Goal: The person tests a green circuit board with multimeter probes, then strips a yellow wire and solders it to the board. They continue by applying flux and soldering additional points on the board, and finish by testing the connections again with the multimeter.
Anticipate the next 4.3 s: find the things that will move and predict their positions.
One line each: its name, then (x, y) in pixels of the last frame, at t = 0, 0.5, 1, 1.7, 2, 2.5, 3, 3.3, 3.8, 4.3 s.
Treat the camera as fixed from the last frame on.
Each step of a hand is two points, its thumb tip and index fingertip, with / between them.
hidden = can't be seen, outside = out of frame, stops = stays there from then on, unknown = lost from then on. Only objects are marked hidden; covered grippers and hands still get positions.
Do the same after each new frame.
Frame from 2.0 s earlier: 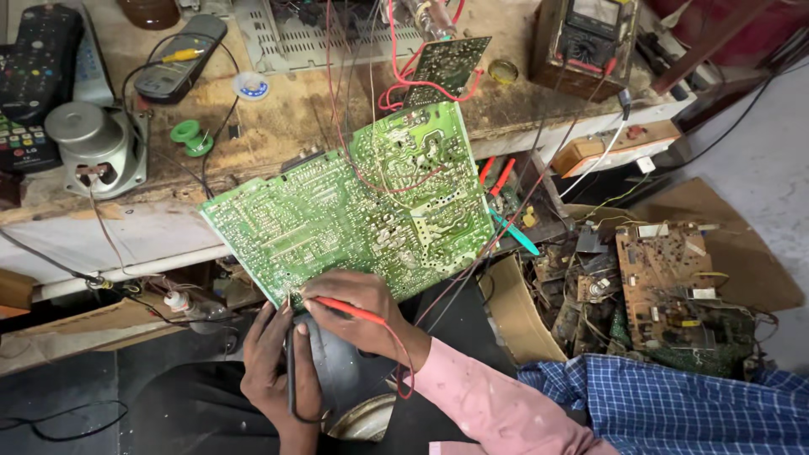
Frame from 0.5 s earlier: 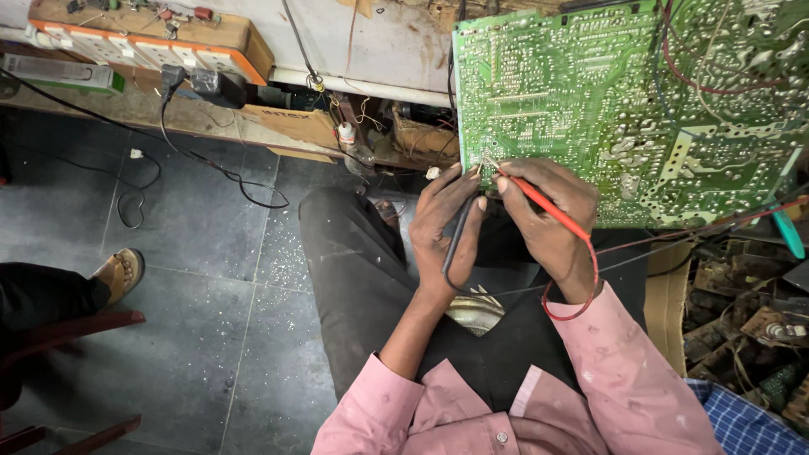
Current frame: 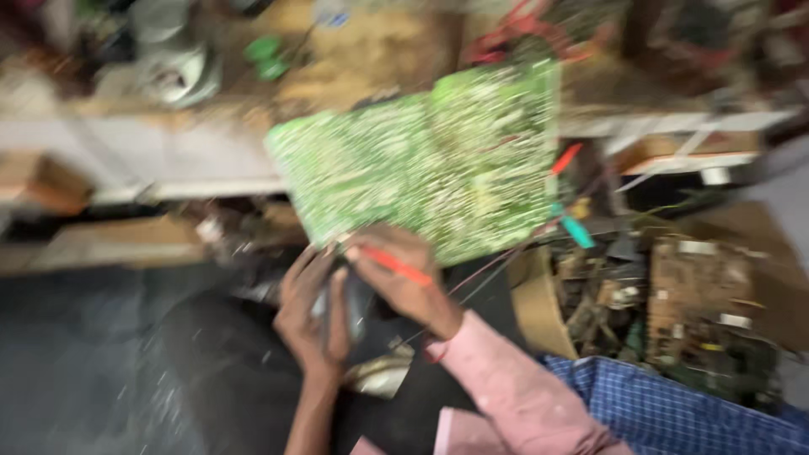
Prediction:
large green circuit board: (423, 171) (423, 171) (423, 171) (423, 171) (423, 171) (423, 171) (423, 171) (423, 171) (446, 157) (484, 159)
red multimeter probe: (392, 264) (401, 266) (392, 268) (397, 267) (394, 266) (418, 298) (467, 403) (492, 402) (505, 359) (505, 359)
black multimeter probe: (322, 310) (323, 308) (317, 313) (317, 304) (332, 304) (339, 324) (430, 386) (436, 396) (476, 369) (476, 369)
left hand: (337, 272)/(329, 254) (341, 277)/(332, 260) (343, 278)/(334, 258) (338, 274)/(330, 257) (335, 277)/(327, 258) (351, 299)/(340, 285) (409, 377)/(410, 361) (409, 354)/(405, 350) (422, 290)/(438, 281) (430, 317)/(452, 309)
right hand: (351, 257)/(351, 245) (356, 259)/(358, 248) (357, 249)/(355, 237) (353, 251)/(354, 241) (350, 256)/(352, 244) (372, 289)/(368, 270) (449, 386)/(425, 368) (475, 392)/(443, 370) (523, 310)/(551, 271) (579, 290)/(615, 264)

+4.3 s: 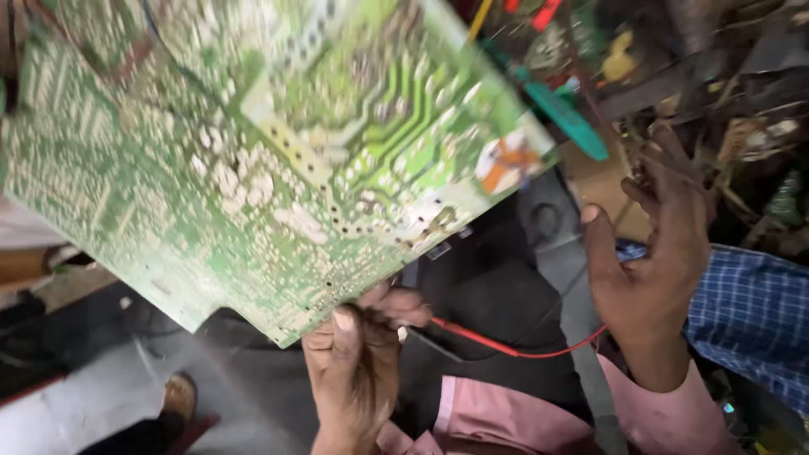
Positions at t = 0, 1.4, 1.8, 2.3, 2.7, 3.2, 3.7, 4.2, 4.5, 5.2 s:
large green circuit board: (240, 126) (147, 257) (114, 288) (180, 211) (208, 209) (163, 244) (92, 296) (105, 293) (109, 290) (157, 245)
wooden tool drawer: (588, 63) hidden hidden hidden (665, 12) (651, 1) outside outside outside (662, 21)
left hand: (340, 319)/(381, 292) (165, 394)/(254, 369) (163, 397)/(253, 371) (194, 378)/(253, 363) (202, 384)/(266, 371) (195, 387)/(266, 363) (176, 404)/(249, 369) (175, 401)/(253, 366) (175, 405)/(253, 365) (192, 389)/(258, 365)
right hand: (592, 210)/(651, 160) (495, 139)/(497, 87) (490, 138)/(485, 87) (508, 201)/(496, 163) (517, 239)/(506, 207) (497, 169)/(498, 126) (537, 149)/(553, 103) (569, 169)/(585, 129) (487, 138)/(494, 97) (655, 115)/(655, 98)

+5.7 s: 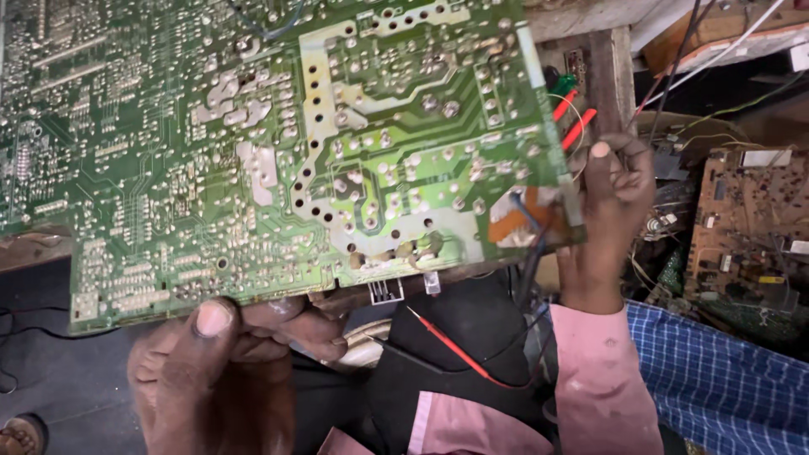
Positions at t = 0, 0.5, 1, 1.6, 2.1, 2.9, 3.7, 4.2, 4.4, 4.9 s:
large green circuit board: (253, 114) outside hidden hidden hidden hidden hidden hidden hidden hidden
red multimeter probe: (450, 345) (450, 345) (450, 345) (450, 345) (450, 345) (450, 345) (481, 341) (508, 337) (505, 339) (497, 354)
wooden tool drawer: (594, 114) (603, 35) outside hidden hidden hidden hidden hidden hidden hidden
left hand: (207, 324)/(275, 307) (261, 250)/(307, 264) outside unknown
right hand: (599, 147)/(606, 141) (662, 138)/(680, 134) outside unknown

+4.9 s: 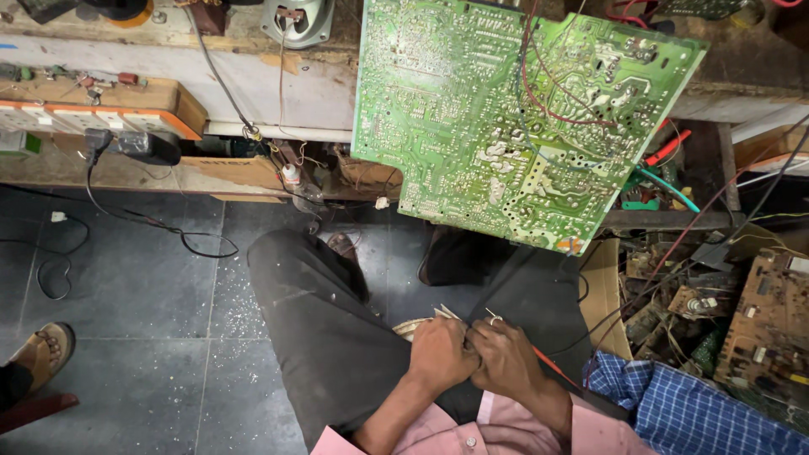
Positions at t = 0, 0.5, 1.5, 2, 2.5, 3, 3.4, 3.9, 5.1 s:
red multimeter probe: (541, 355) (537, 354) hidden hidden hidden hidden (564, 348) hidden hidden
short yellow wire: hidden hidden (465, 349) (469, 355) (472, 350) (475, 345) (471, 341) (479, 306) (466, 341)
left hand: (469, 347)/(460, 345) (467, 346)/(460, 344) (459, 312)/(465, 329) (466, 318)/(471, 333) (464, 313)/(472, 329) (463, 304)/(472, 322) (458, 299)/(467, 316) (481, 313)/(481, 318) (478, 304)/(480, 308)
right hand: (477, 359)/(475, 344) (474, 355)/(472, 344) (488, 307)/(484, 290) (482, 303)/(482, 283) (485, 299)/(487, 286) (487, 297)/(491, 285) (483, 306)/(486, 294) (487, 312)/(485, 299) (504, 297)/(507, 281)

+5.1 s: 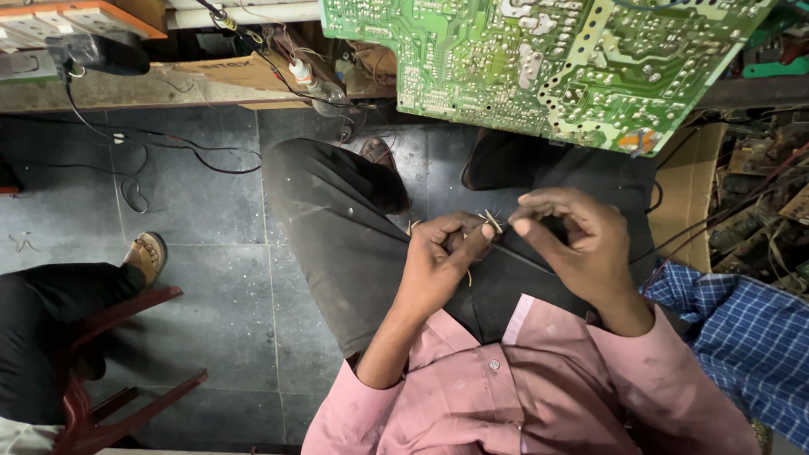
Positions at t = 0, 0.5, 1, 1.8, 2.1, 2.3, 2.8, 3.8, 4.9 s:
red multimeter probe: hidden (553, 246) hidden hidden hidden hidden hidden hidden (533, 239)
short yellow wire: (470, 272) (496, 238) (496, 238) (503, 238) (494, 240) (503, 235) (507, 236) (514, 228) (505, 226)
left hand: (488, 228)/(492, 231) (494, 247)/(495, 254) (492, 245)/(490, 255) (493, 247)/(491, 237) (520, 257)/(508, 200) (521, 241)/(518, 207) (514, 257)/(502, 209) (512, 238)/(510, 230) (495, 234)/(492, 232)
right hand: (522, 219)/(526, 198) (510, 241)/(505, 231) (513, 244)/(507, 222) (537, 232)/(522, 230) (528, 233)/(522, 228) (522, 231)/(523, 225) (535, 224)/(532, 220) (528, 226)/(528, 221) (528, 225)/(521, 219)

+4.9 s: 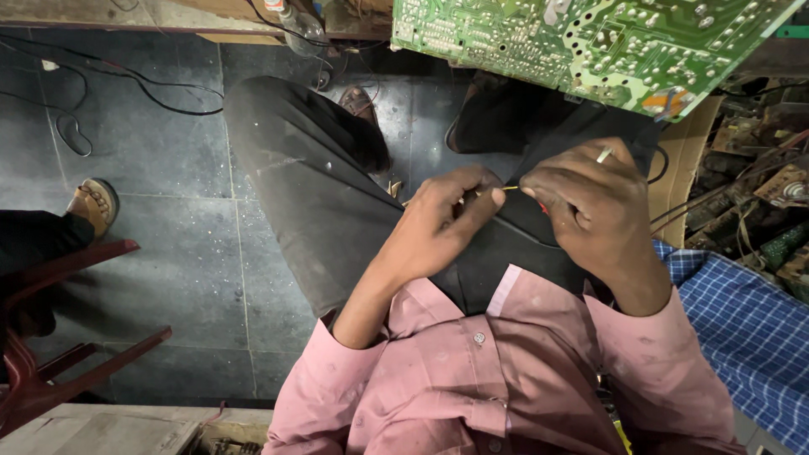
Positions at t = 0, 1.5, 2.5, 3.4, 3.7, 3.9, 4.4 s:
black multimeter probe: (512, 227) (503, 225) (501, 221) stops
short yellow wire: (509, 188) (503, 188) (502, 186) (490, 190) (494, 187) (490, 188) (499, 187)
left hand: (498, 197)/(494, 195) (478, 201)/(485, 187) (473, 195)/(478, 182) (459, 194)/(452, 190) (474, 191)/(478, 177) (465, 190)/(459, 185) (476, 191)/(475, 175)
right hand: (535, 189)/(530, 182) (546, 186)/(531, 184) (560, 188)/(544, 183) (550, 188)/(537, 187) (557, 182)/(541, 183) (553, 188)/(535, 188) (560, 187)/(542, 184)

